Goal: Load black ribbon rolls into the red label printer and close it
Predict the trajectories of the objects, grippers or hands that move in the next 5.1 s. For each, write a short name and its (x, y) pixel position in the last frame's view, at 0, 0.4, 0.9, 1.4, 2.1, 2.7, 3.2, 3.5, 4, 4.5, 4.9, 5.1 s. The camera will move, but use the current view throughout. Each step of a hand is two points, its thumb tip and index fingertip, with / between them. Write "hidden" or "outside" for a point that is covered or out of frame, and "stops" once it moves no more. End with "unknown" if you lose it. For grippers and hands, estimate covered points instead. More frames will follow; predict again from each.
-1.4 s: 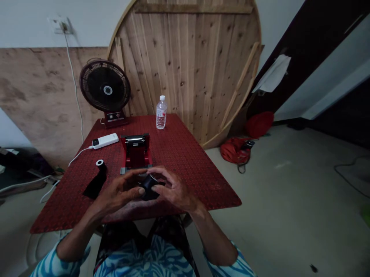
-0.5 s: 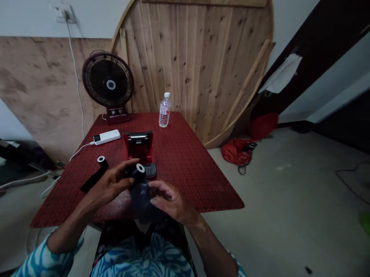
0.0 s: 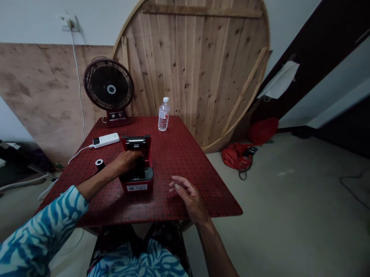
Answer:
black ribbon roll with white core: (138, 162) (138, 164) (137, 166) hidden hidden hidden hidden hidden hidden hidden (131, 165) (130, 162)
left hand: (133, 164)/(143, 160) (139, 165)/(144, 163) (133, 168)/(137, 169) (131, 182)/(141, 180) (123, 163)/(123, 156) (124, 167)/(124, 155) (123, 173)/(125, 156) stops
right hand: (176, 184)/(172, 179) (175, 184)/(172, 179) (176, 185)/(173, 181) (159, 147)/(158, 142) (152, 160)/(151, 154) (153, 161)/(151, 155) (155, 164)/(152, 159) (155, 164)/(153, 160) (153, 154)/(150, 153) (144, 167)/(135, 168) (143, 166)/(132, 165) (138, 166)/(132, 159)

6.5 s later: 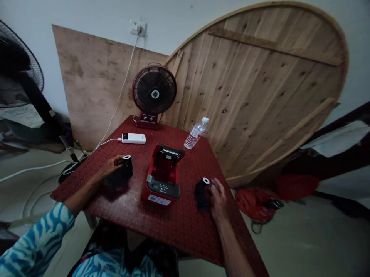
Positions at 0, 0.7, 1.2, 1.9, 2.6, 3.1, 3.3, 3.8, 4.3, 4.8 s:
black ribbon roll with white core: (127, 164) (156, 183) (171, 200) (170, 204) (167, 193) (164, 204) (151, 177) (162, 168) stops
left hand: (129, 166)/(128, 161) (160, 187)/(154, 174) (169, 203)/(170, 188) (165, 211)/(175, 196) (171, 204)/(162, 185) (164, 214)/(162, 202) (157, 189)/(152, 179) (162, 173)/(163, 169) (159, 175)/(157, 171) (164, 167)/(165, 164)
right hand: (213, 186)/(214, 178) (236, 194)/(236, 188) (181, 205)/(180, 190) (179, 209)/(176, 194) (169, 218)/(165, 202) (169, 221)/(170, 207) (179, 215)/(180, 199) (191, 209)/(186, 202) (189, 210)/(184, 204) (188, 209)/(183, 203)

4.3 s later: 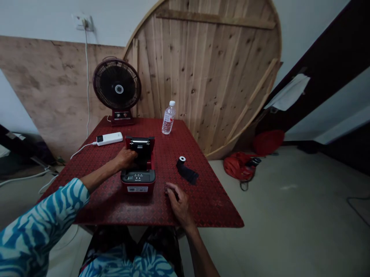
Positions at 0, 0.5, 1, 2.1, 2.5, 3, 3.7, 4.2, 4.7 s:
left hand: (137, 168)/(134, 165) (137, 159)/(139, 156) (135, 182)/(138, 181) (126, 164)/(125, 153) (124, 168)/(127, 158) (125, 173)/(128, 159) (129, 163)/(135, 157) (140, 159)/(141, 162) (136, 167)/(144, 167)
right hand: (168, 190)/(164, 186) (168, 190)/(164, 186) (165, 168)/(162, 163) (153, 161)/(152, 154) (157, 163)/(156, 157) (159, 167)/(157, 163) (158, 167)/(155, 163) stops

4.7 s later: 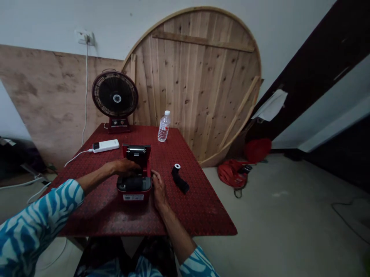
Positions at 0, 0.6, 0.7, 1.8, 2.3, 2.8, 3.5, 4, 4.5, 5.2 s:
black ribbon roll with white core: (176, 169) (176, 169) (176, 169) (176, 171) (155, 197) (137, 207) (137, 169) (150, 186) (140, 176) (128, 164)
black ribbon roll with white core: (134, 172) (106, 163) (104, 163) (101, 164) stops
left hand: (133, 174)/(140, 174) (105, 166)/(107, 159) (104, 167)/(105, 159) (98, 180)/(98, 170) (140, 203)/(158, 222) (129, 205)/(136, 198) (132, 171)/(135, 167) (147, 183)/(141, 179) (136, 205)/(150, 195) (124, 173)/(123, 168)
right hand: (154, 175)/(150, 170) (152, 177)/(150, 172) (152, 177)/(150, 172) (173, 166)/(173, 166) (167, 199)/(159, 189) (167, 215)/(160, 198) (172, 197)/(167, 193) (167, 200)/(163, 191) unknown

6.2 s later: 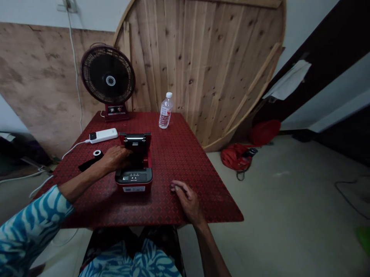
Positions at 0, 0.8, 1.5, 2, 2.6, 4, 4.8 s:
left hand: (129, 163)/(132, 160) (129, 157)/(131, 157) (127, 186)/(130, 188) (126, 190)/(133, 190) (124, 162)/(121, 151) (120, 166)/(121, 153) (132, 156)/(137, 156)
right hand: (177, 187)/(172, 183) (176, 187)/(172, 184) (167, 166)/(163, 160) (151, 150)/(149, 153) (150, 161)/(149, 151) (158, 176)/(155, 169) (158, 176)/(153, 169)

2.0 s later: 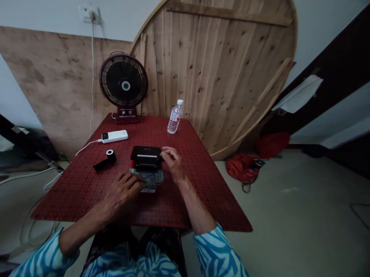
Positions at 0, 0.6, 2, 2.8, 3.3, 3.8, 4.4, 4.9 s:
black ribbon roll with white core: (148, 165) (148, 165) (148, 165) (144, 158) (148, 158) (173, 170) (190, 169) (190, 168)
left hand: (139, 189)/(145, 189) (136, 162)/(133, 151) (134, 166)/(134, 153) (143, 158)/(147, 157) (144, 158)/(148, 154) (168, 177)/(166, 165) (107, 151)/(105, 145) (113, 154)/(113, 147)
right hand: (164, 153)/(160, 155) (161, 163)/(160, 153) (168, 179)/(164, 171) (168, 179)/(163, 171) (168, 178)/(163, 171) (172, 178)/(169, 161) (189, 169)/(189, 164) (193, 168)/(194, 161)

